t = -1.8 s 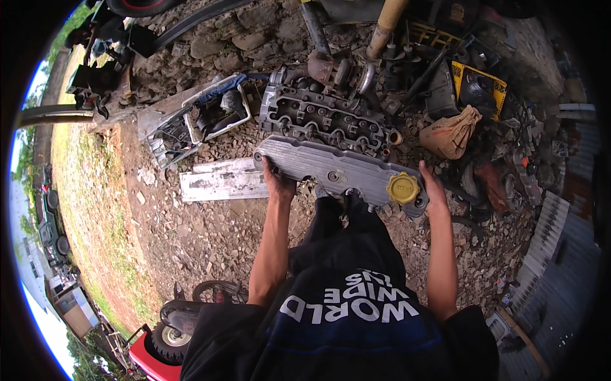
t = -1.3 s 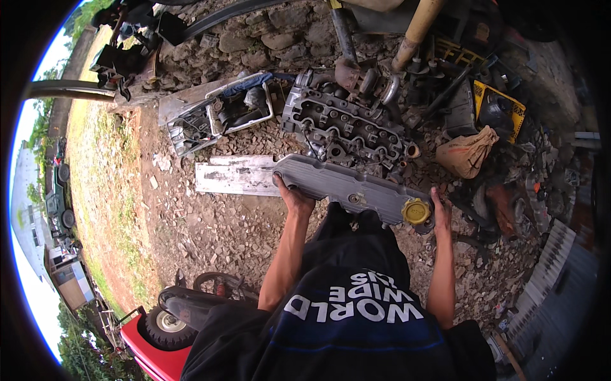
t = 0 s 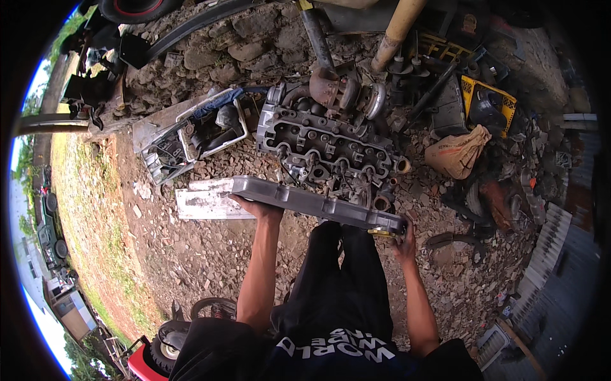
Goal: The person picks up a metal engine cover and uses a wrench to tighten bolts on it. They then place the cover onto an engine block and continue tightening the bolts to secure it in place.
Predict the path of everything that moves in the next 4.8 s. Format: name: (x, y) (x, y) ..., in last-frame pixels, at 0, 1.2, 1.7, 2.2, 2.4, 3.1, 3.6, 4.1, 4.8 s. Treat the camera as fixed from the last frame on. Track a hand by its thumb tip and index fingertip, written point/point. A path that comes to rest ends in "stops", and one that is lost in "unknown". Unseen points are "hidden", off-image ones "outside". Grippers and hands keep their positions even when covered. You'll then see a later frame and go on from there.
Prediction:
grey metal engine valve cover with yellow cap: (318, 204) (326, 164) (328, 157) (327, 151) (328, 149) (328, 146) (329, 148) (329, 147) (320, 143)
left hand: (227, 200)/(247, 176) (247, 160)/(246, 163) (256, 146)/(253, 156) (264, 138)/(256, 158) (268, 132)/(260, 150) (270, 129)/(259, 139) (272, 127)/(256, 134) (273, 129)/(254, 130) (336, 169)/(321, 136)
right hand: (387, 238)/(404, 214) (384, 189)/(397, 175) (381, 180)/(393, 171) (383, 173)/(396, 166) (385, 169)/(396, 163) (386, 160)/(398, 159) (385, 162)/(395, 159) (400, 160)/(404, 161) (364, 146)/(362, 146)

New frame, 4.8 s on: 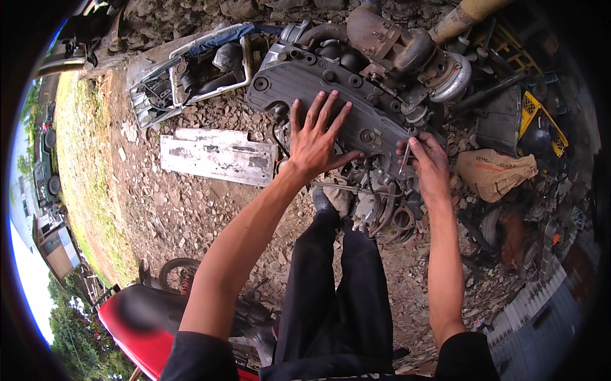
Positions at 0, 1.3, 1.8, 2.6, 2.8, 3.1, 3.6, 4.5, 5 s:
small thin steel wrench: (407, 154) (380, 129) (389, 135) (390, 133) (388, 134) (390, 137) (389, 140) (377, 158) (382, 169)
left hand: (359, 159)/(349, 103) (344, 156)/(352, 91) (348, 154)/(359, 91) (349, 152)/(360, 87) (347, 153)/(358, 90) (348, 153)/(359, 90) (347, 154)/(360, 89) (348, 151)/(360, 81) (342, 148)/(364, 82)
right hand: (412, 139)/(408, 136) (396, 128)/(391, 124) (404, 136)/(398, 132) (401, 129)/(396, 125) (400, 132)/(395, 128) (395, 137)/(392, 131) (395, 142)/(396, 137) (374, 165)/(382, 166) (382, 170)/(385, 159)

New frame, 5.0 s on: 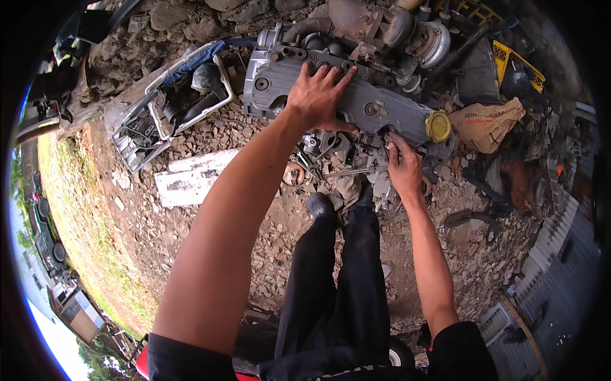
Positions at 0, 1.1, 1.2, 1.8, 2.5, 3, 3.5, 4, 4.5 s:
steel combination wrench: hidden hidden hidden hidden (392, 182) (406, 129) (402, 109) (394, 110) (393, 106)
left hand: (351, 133)/(356, 66) (356, 126)/(357, 70) (354, 126)/(355, 70) (359, 124)/(370, 72) (351, 127)/(355, 68) (350, 127)/(357, 69) stops
right hand: (392, 144)/(392, 133) (347, 174)/(348, 164) (345, 173)/(348, 164) (345, 176)/(347, 178) (390, 176)/(389, 172) (400, 126)/(401, 120) (407, 107)/(409, 105) (399, 108)/(403, 110) (396, 105)/(405, 106)

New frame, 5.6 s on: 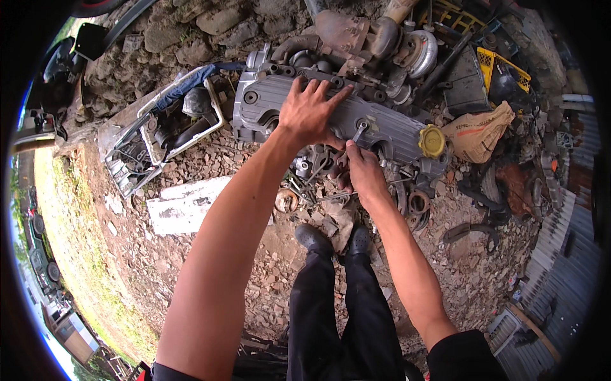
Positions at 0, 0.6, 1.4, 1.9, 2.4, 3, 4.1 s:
steel combination wrench: (355, 139) (395, 127) (377, 112) (380, 120) (375, 138) (356, 143) (333, 108)
left hand: (337, 148)/(350, 85) (343, 149)/(350, 84) (339, 148)/(350, 85) (337, 148)/(347, 85) (338, 146)/(347, 83) (345, 149)/(350, 83) (316, 137)/(319, 75)
right hand: (349, 141)/(338, 159) (393, 123)/(387, 126) (380, 109)/(374, 105) (382, 120)/(381, 110) (377, 143)/(387, 142) (343, 168)/(349, 149) (324, 118)/(322, 104)

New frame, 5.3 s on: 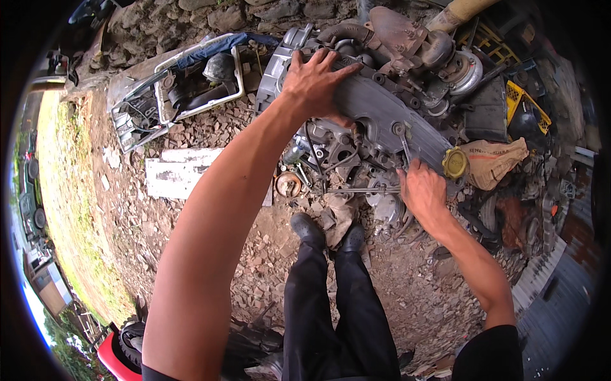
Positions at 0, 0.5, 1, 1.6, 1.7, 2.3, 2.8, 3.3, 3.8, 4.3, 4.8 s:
steel combination wrench: (407, 150) (387, 149) (373, 129) (397, 107) (397, 107) (415, 123) (405, 151) (396, 152) (394, 153) (404, 136) (413, 118)
right hand: (399, 173)/(415, 170) (378, 173)/(385, 162) (355, 129)/(360, 115) (394, 77)/(399, 68) (401, 80)/(404, 69) (424, 126)/(429, 121) (398, 171)/(409, 168) (388, 186)/(393, 151) (397, 177)/(389, 168) (366, 98)/(369, 89) (426, 103)/(432, 103)

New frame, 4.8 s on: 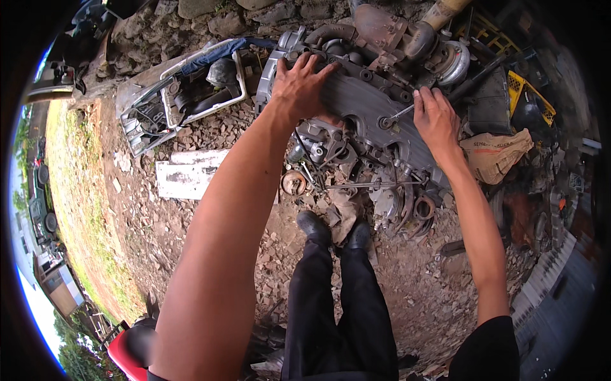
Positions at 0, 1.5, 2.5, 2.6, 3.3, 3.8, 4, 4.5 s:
steel combination wrench: (404, 111) (392, 105) (372, 134) (372, 133) (394, 104) (409, 124) (406, 134) (375, 141)
right hand: (416, 96)/(422, 95) (398, 79)/(403, 76) (352, 152)/(362, 137) (352, 152)/(359, 137) (401, 79)/(405, 75) (419, 129)/(426, 126) (413, 152)/(421, 149) (364, 162)/(371, 159)

